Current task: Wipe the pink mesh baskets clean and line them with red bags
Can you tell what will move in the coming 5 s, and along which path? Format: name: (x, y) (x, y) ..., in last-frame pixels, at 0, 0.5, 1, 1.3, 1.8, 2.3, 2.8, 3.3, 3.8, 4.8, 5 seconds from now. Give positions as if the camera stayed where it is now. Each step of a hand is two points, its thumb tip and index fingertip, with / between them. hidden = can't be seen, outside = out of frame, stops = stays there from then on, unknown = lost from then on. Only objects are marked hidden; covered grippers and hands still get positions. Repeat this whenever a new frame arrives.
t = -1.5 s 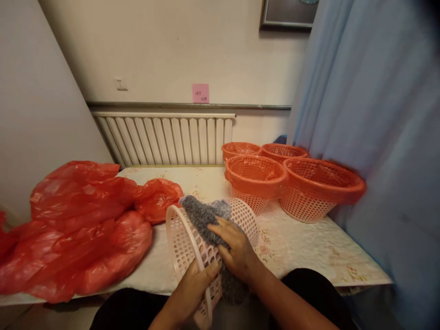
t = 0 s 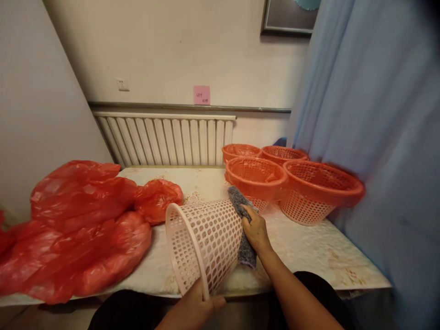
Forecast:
grey cleaning cloth: (245, 225) (231, 232) (243, 224) (240, 224) (224, 231) (242, 224) (241, 226) (240, 225) (234, 228) (225, 233) (211, 239)
left hand: (223, 294)/(224, 263) (215, 252)/(219, 234) (221, 264)/(225, 242) (223, 274)/(225, 250) (225, 295)/(228, 266) (216, 252)/(221, 235) (215, 252)/(222, 236) (220, 255)/(224, 235) (218, 258)/(224, 240) (221, 277)/(225, 254) (222, 284)/(227, 264)
right hand: (247, 218)/(240, 204) (232, 239)/(221, 220) (243, 220)/(235, 205) (240, 225)/(233, 209) (230, 235)/(218, 217) (242, 221)/(235, 206) (242, 222)/(236, 207) (242, 223)/(236, 207) (234, 234)/(225, 216) (228, 244)/(216, 225) (218, 265)/(200, 246)

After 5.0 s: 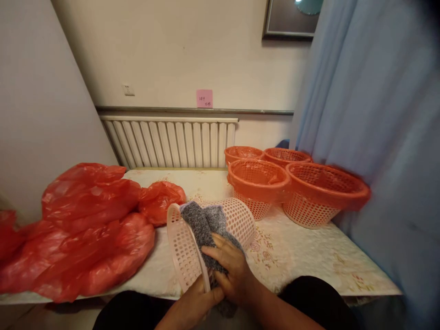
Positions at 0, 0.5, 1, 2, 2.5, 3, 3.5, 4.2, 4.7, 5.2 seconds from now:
grey cleaning cloth: (214, 241) (249, 227) (214, 241) (213, 242) (251, 228) (235, 234) (244, 229) (214, 241) (249, 228) (243, 231)
left hand: (224, 287)/(229, 267) (231, 310)/(236, 272) (229, 281)/(232, 266) unknown
right hand: (220, 268)/(202, 248) (251, 220)/(244, 206) (225, 270)/(205, 247) (218, 271)/(200, 248) (253, 218)/(247, 206) (236, 239)/(226, 220) (244, 225)/(235, 210) (220, 267)/(202, 246) (250, 221)/(243, 207) (243, 230)/(235, 213)

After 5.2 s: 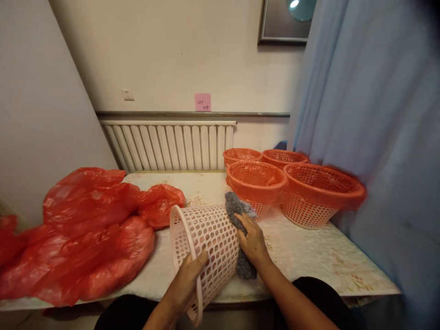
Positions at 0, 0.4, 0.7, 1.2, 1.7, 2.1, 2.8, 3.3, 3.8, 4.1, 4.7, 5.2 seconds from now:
grey cleaning cloth: (241, 232) (216, 242) (249, 230) (240, 231) (210, 244) (246, 232) (216, 243) (248, 229) (237, 234) (218, 240) (248, 230) (213, 243)
left hand: (207, 247)/(217, 236) (211, 260)/(220, 246) (217, 271)/(223, 249) (197, 239)/(205, 233) (204, 260)/(213, 246) (207, 270)/(216, 248) (207, 247)/(215, 235) (213, 268)/(219, 247) (206, 237)/(215, 230) (209, 254)/(215, 240) (203, 243)/(212, 233) (212, 259)/(219, 247)
right hand: (241, 231)/(234, 215) (223, 257)/(207, 237) (248, 223)/(241, 209) (242, 230)/(236, 214) (216, 273)/(199, 251) (246, 224)/(240, 210) (221, 267)/(204, 244) (249, 223)/(243, 208) (239, 237)/(230, 219) (225, 256)/(210, 236) (249, 224)/(244, 210) (220, 265)/(204, 244)

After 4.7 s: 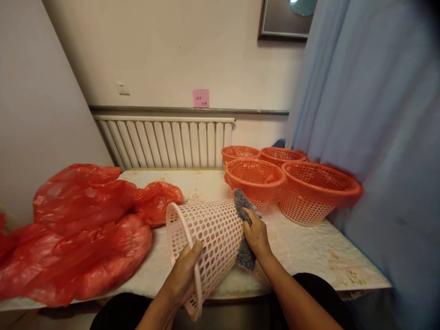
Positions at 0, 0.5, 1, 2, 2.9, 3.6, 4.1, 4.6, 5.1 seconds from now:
grey cleaning cloth: (246, 227) (211, 241) (249, 227) (249, 225) (235, 232) (226, 235) (244, 228) (247, 228) (212, 242)
left hand: (201, 241)/(210, 231) (210, 257)/(217, 245) (216, 270)/(218, 242) (224, 279)/(227, 259) (221, 269)/(224, 250) (212, 246)/(216, 232) (225, 274)/(225, 249) (204, 240)/(209, 228) (209, 255)/(214, 238)
right hand: (247, 222)/(242, 208) (218, 263)/(202, 243) (251, 219)/(244, 206) (248, 220)/(241, 206) (237, 232)/(226, 216) (229, 246)/(218, 227) (245, 224)/(237, 209) (247, 223)/(240, 208) (222, 260)/(205, 241)

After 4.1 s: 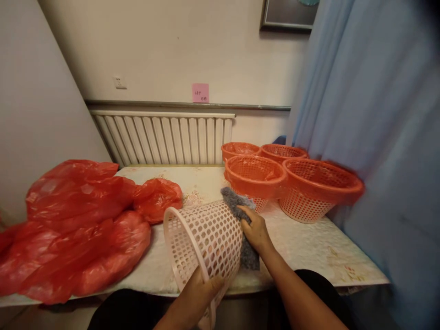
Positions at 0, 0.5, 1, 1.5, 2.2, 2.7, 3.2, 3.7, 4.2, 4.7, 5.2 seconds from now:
pale pink mesh basket: (203, 250) (204, 250) (208, 250) (200, 251) (201, 257) (199, 262) (198, 261) (192, 254) (195, 249) (201, 251) (199, 250)
grey cleaning cloth: (244, 225) (246, 226) (211, 240) (241, 230) (214, 249) (238, 236) (239, 234) (242, 231) (226, 248) (219, 243) (249, 236)
left hand: (225, 272)/(225, 247) (203, 237)/(208, 226) (208, 252)/(213, 236) (225, 290)/(229, 261) (226, 319)/(230, 278) outside/(229, 283) outside/(224, 291) (218, 266)/(219, 240) (210, 275)/(219, 253) (214, 298)/(223, 277) (211, 288)/(220, 269)
right hand: (245, 221)/(236, 206) (246, 220)/(240, 206) (222, 258)/(205, 239) (241, 228)/(232, 212) (219, 251)/(204, 232) (240, 228)/(233, 214) (238, 227)/(233, 213) (243, 226)/(238, 211) (230, 258)/(222, 237) (222, 238)/(210, 219) (253, 231)/(251, 216)

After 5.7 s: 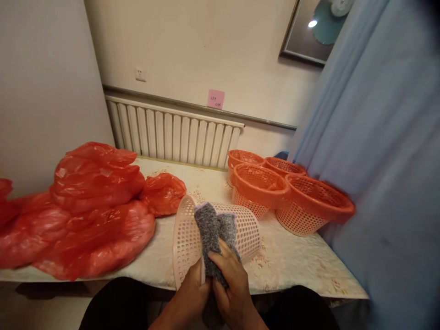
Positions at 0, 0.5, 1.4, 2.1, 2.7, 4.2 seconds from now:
pale pink mesh basket: (212, 241) (209, 243) (216, 243) (213, 239) (214, 240) (227, 238)
grey cleaning cloth: (217, 249) (239, 238) (216, 251) (216, 234) (256, 238) (221, 235)
left hand: (218, 272)/(223, 253) (207, 280)/(215, 269) (207, 282)/(214, 274) (202, 285)/(210, 268) (202, 282)/(210, 269) (212, 272)/(221, 246)
right hand: (219, 279)/(208, 255) (243, 233)/(235, 216) (214, 285)/(206, 260) (217, 223)/(207, 207) (260, 226)/(256, 214) (221, 225)/(215, 205)

